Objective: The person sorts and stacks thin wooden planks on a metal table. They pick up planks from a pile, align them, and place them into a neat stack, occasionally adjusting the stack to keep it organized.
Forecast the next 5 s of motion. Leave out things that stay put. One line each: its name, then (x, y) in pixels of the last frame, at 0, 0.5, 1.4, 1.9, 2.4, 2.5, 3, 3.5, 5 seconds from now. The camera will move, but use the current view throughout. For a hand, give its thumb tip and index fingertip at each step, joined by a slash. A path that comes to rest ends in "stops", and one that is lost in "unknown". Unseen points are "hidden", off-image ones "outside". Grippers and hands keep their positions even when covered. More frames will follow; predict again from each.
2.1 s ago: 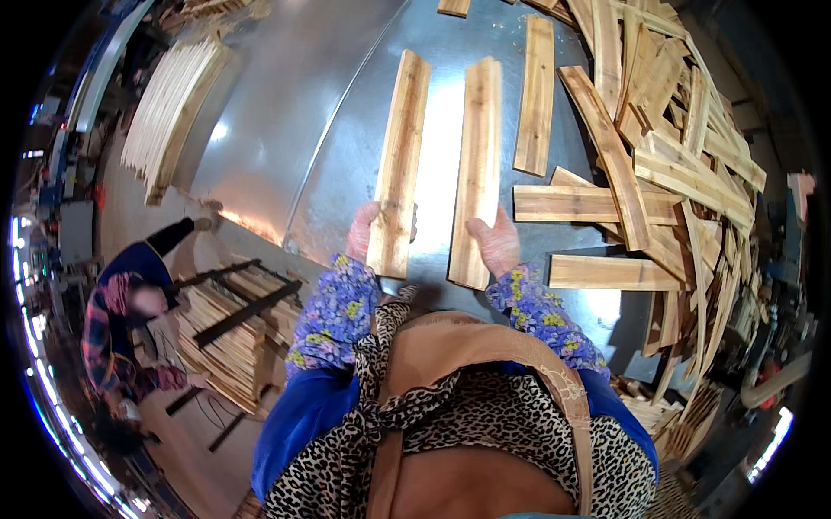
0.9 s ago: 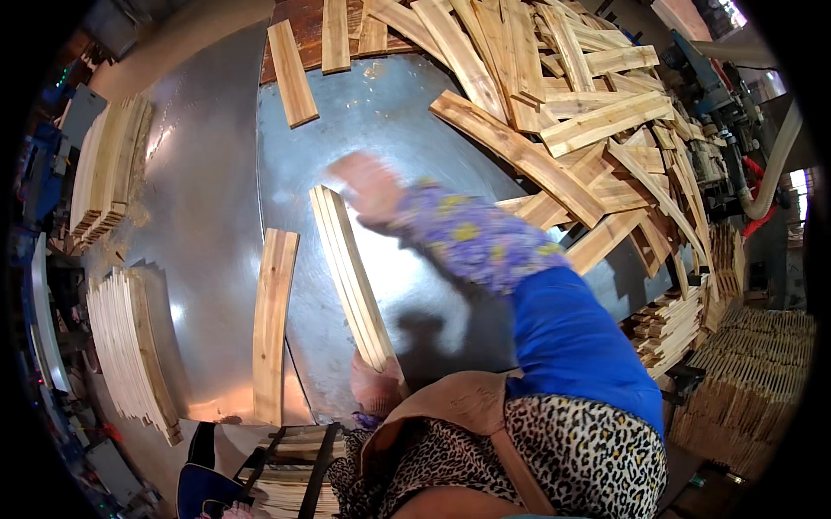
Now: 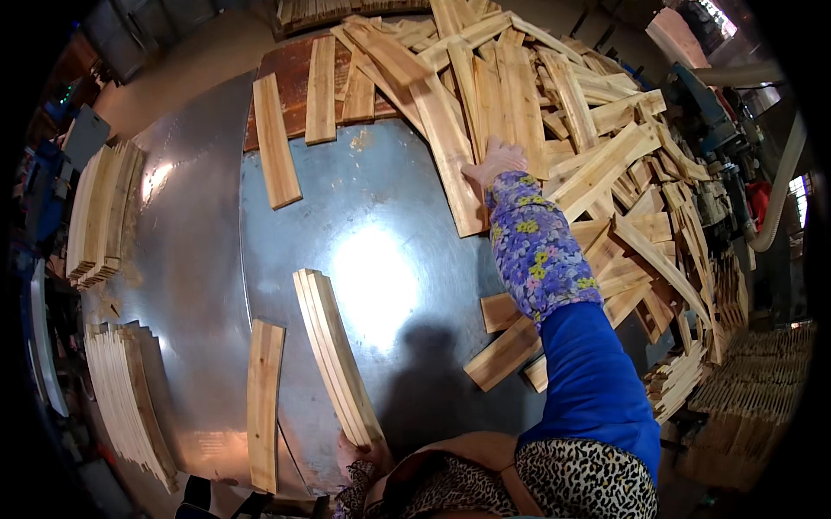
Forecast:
bundle of pale wooden planks: (335, 357) (327, 328) (338, 339) (330, 347) (325, 344) (325, 346) (358, 362) (349, 340) (352, 392)
pale wooden plank: (345, 354) (335, 326) (345, 337) hidden hidden hidden hidden hidden hidden
tan wooden plank: (491, 110) (480, 174) (260, 417) (260, 417) (260, 417) (260, 417) (260, 417) hidden hidden
pale wooden plank: (448, 149) (448, 149) (417, 250) (341, 339) (336, 336) (332, 335) hidden hidden hidden
light wooden plank: hidden hidden (445, 138) (456, 121) (349, 329) (348, 329) (355, 333) (361, 336) (374, 369)
tan wooden plank: hidden hidden hidden hidden (469, 144) (459, 128) (298, 310) (273, 407) (273, 407)
left hand: (373, 431)/(348, 426) (381, 386)/(356, 366) (362, 414)/(321, 396) (376, 420)/(334, 399) (383, 411)/(336, 400) (382, 412)/(337, 399) (392, 406)/(348, 384) (397, 404)/(351, 380) (298, 446)/(247, 414)
right hand: (467, 162)/(500, 140) (492, 204)/(495, 187) (429, 309)/(432, 282) (462, 174)/(465, 143) (424, 272)/(422, 257) (459, 185)/(467, 159) (363, 292)/(317, 256) (406, 291)/(399, 251) (372, 455)/(364, 434)

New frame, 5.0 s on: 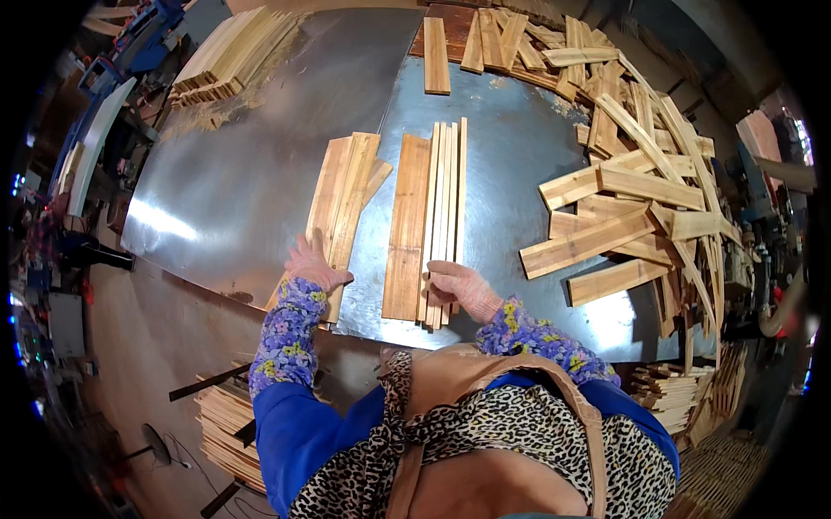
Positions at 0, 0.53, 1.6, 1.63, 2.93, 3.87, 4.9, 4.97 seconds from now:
bundle of pale wooden planks: (439, 221) (438, 217) (438, 217) (438, 217) (438, 217) (438, 217) (394, 225) (397, 226)
tan wooden plank: (406, 227) (415, 205) hidden hidden hidden hidden hidden hidden
reddish wooden plank: hidden (667, 250) (667, 250) (667, 250) (710, 303) (464, 226) (445, 241) (427, 239)
pale curved wooden plank: hidden hidden hidden hidden (643, 195) (461, 232) hidden hidden
left hand: (343, 277)/(311, 230) (419, 282)/(395, 249) (619, 353)/(621, 330) (620, 355)/(620, 333) (612, 231)/(613, 203) (457, 278)/(413, 257) (405, 273)/(376, 267) (404, 278)/(370, 265)
right hand: (434, 277)/(427, 267) (492, 298)/(490, 284) (681, 386)/(679, 388) (679, 388)/(676, 391) (727, 332)/(725, 328) (503, 236)/(499, 234) (445, 256)/(457, 244) (425, 269)/(441, 254)

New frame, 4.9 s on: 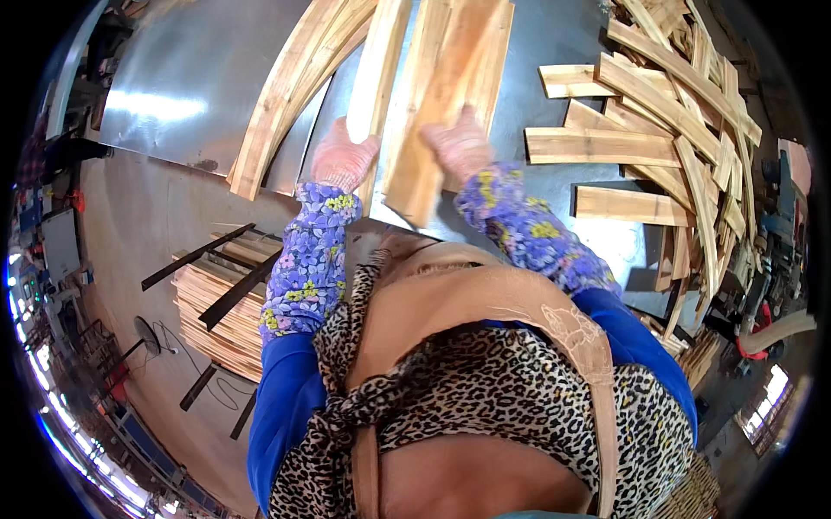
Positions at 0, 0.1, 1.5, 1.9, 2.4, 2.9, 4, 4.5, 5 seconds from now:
bundle of pale wooden planks: (374, 78) (378, 79) (354, 59) (330, 80) stops
reddish wooden plank: (444, 110) (422, 105) hidden hidden hidden hidden hidden hidden hidden
wide pale wooden plank: hidden hidden (744, 133) (748, 120) (719, 96) outside hidden hidden hidden
tan curved wooden plank: hidden hidden (629, 52) (629, 52) (631, 66) (454, 105) (402, 89) stops
knotty wooden plank: hidden hidden (653, 103) (653, 103) (652, 98) (397, 128) hidden hidden hidden
pale curved wooden plank: hidden hidden hidden hidden hidden hidden (721, 150) (700, 94) (640, 33)
pair of wooden planks: hidden hidden hidden hidden hidden hidden (611, 82) (610, 70) (524, 79)
left hand: (379, 134)/(349, 125) (378, 140)/(343, 123) (358, 164)/(327, 120) (491, 87)/(486, 48) (575, 49)/(577, 24) (452, 172)/(423, 163) (532, 116)/(534, 73) (554, 101)/(559, 63) (468, 143)/(452, 105)
right hand: (429, 120)/(449, 110) (403, 132)/(428, 119) (433, 137)/(432, 121) (694, 159)/(714, 151) (702, 161)/(725, 147) (541, 32)/outside (709, 157)/(724, 189) (705, 124)/(708, 125) (655, 88)/(668, 74)

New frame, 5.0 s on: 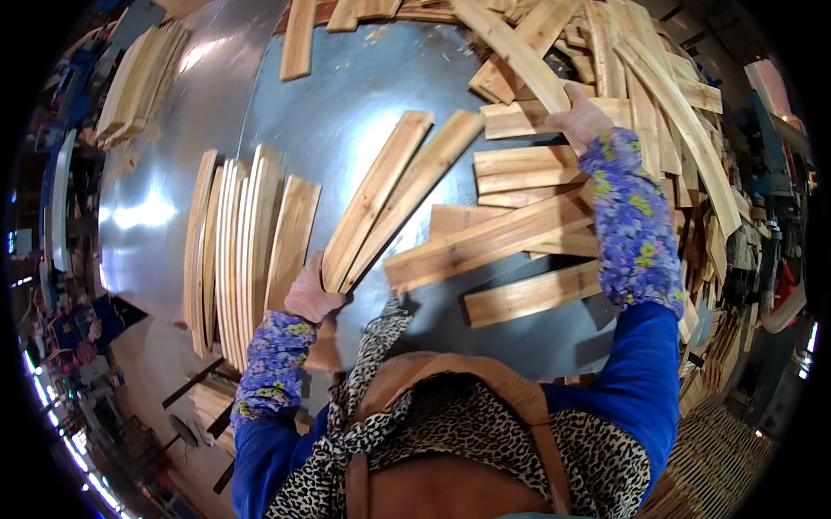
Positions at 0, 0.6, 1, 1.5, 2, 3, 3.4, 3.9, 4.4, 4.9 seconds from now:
tan curved wooden plank: (292, 240) (292, 240) (296, 258) (278, 247) (282, 268) (229, 312) (175, 225) (181, 255) stops
pale curved wooden plank: (513, 54) (380, 224) (354, 247) (323, 227) (341, 243) (295, 251) (273, 256) hidden hidden hidden
pair of wooden planks: (386, 197) (351, 234) (330, 250) (304, 230) (324, 249) (276, 255) (255, 257) hidden hidden hidden
pair of pale wooden planks: hidden hidden hidden hidden hidden hidden (577, 115) (577, 115) (635, 99) (484, 160)
pair of tan wooden planks: hidden hidden hidden hidden hidden hidden hidden (520, 101) (524, 108) (459, 162)
left hand: (344, 292)/(326, 255) (363, 311)/(365, 279) (306, 313)/(291, 288) (306, 316)/(283, 289) (319, 339)/(312, 317) (232, 310)/(241, 291) (183, 274)/(155, 248) (446, 121)/(436, 73) (471, 138)/(475, 96) (467, 230)/(472, 195)
right hand: (544, 122)/(562, 89) (373, 278)/(379, 264) (326, 310)/(363, 273) (307, 311)/(332, 281) (323, 298)/(338, 274) (281, 305)/(269, 291) (410, 235)/(421, 199) (640, 181)/(661, 150) (638, 134)/(630, 85) (484, 109)/(483, 121)

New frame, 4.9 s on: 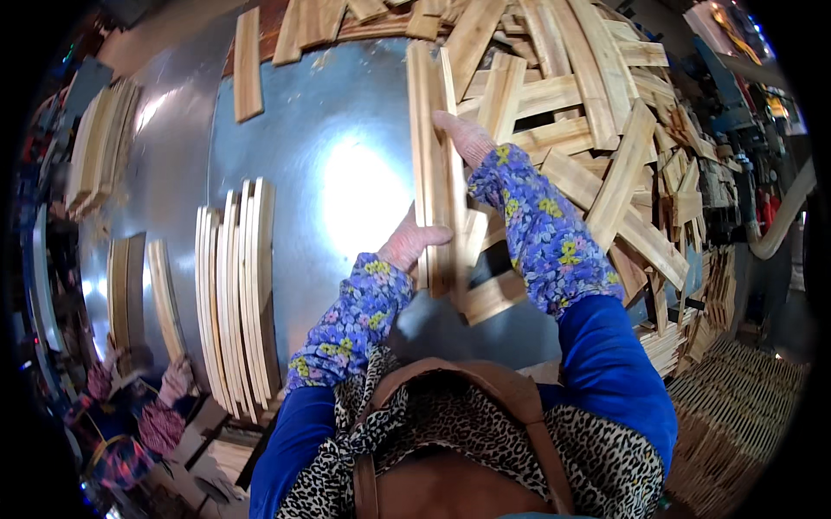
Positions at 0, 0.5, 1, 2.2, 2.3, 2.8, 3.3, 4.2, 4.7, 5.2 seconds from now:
pair of pale wooden planks: (451, 162) (344, 259) hidden hidden hidden hidden hidden hidden hidden hidden
pair of tan wooden planks: (427, 169) (327, 265) hidden hidden hidden hidden hidden hidden hidden hidden
knotty pale wooden plank: hidden (485, 156) (485, 156) (279, 250) (283, 251) (283, 281) (286, 262) hidden hidden hidden
thin wooden plank: hidden hidden hidden (386, 267) (357, 282) (294, 250) (300, 269) hidden hidden hidden
curved wooden plank: hidden hidden hidden (353, 160) (353, 160) (284, 194) (313, 288) hidden hidden hidden
brown wooden plank: hidden hidden hidden hidden hidden hidden hidden (291, 282) (335, 290) hidden
thin wooden plank: hidden hidden hidden hidden hidden hidden hidden (472, 222) (352, 279) hidden
long tan wooden plank: hidden hidden hidden hidden hidden hidden hidden (405, 160) (405, 160) (474, 140)
pinkish wooden plank: hidden hidden hidden hidden hidden hidden hidden (585, 233) (585, 233) (582, 156)
left hand: (447, 233)/(446, 199) (324, 308)/(332, 299) (373, 286)/(345, 256) (333, 349)/(290, 325) (329, 354)/(289, 330) (312, 370)/(292, 348) (296, 358)/(278, 345) (285, 353)/(271, 343) (221, 330)/(213, 322) (416, 195)/(412, 147)
right hand: (443, 112)/(444, 124) (321, 231)/(327, 227) (375, 258)/(378, 218) (386, 330)/(391, 278) (357, 339)/(358, 288) (337, 228)/(324, 189) (312, 318)/(324, 311) (444, 180)/(453, 165) (395, 243)/(398, 211) (600, 221)/(622, 196)

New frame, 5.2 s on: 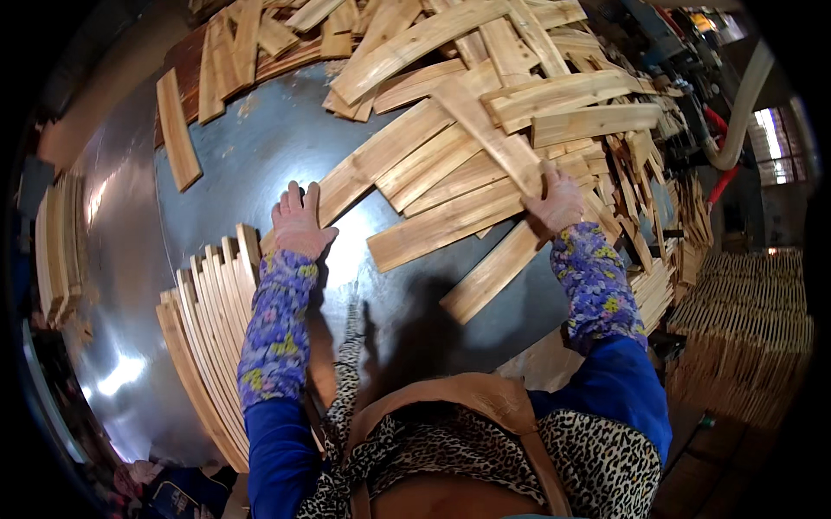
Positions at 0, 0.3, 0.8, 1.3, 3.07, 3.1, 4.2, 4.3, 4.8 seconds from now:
long tan wooden plank: (370, 158) (381, 157) (337, 273) (286, 345) hidden hidden hidden hidden hidden
pinkish wooden plank: (491, 136) (455, 213) (455, 213) (455, 213) hidden hidden hidden hidden hidden
long curved wooden planks: (565, 95) (565, 95) (441, 101) (387, 224) (683, 335) (679, 336) hidden hidden hidden
tan wooden plank: hidden hidden hidden hidden (280, 260) (278, 259) (259, 330) (280, 338) (282, 348)
wide knotty wooden plank: hidden hidden hidden hidden (417, 151) (417, 151) (511, 171) (483, 196) (336, 289)
left hand: (328, 230)/(310, 186) (361, 224)/(346, 203) (340, 306)/(345, 301) (355, 317)/(327, 302) (318, 257)/(294, 260) (318, 255)/(298, 260) (281, 393)/(249, 384) (319, 356)/(291, 342) (344, 339)/(337, 329)
right hand: (529, 198)/(548, 164) (546, 174)/(547, 147) (485, 98)/(463, 70) (389, 151)/(378, 167) (629, 329)/(625, 331) (628, 328)/(624, 331) (488, 212)/(483, 211) (450, 263)/(456, 250) (441, 221)/(430, 194)

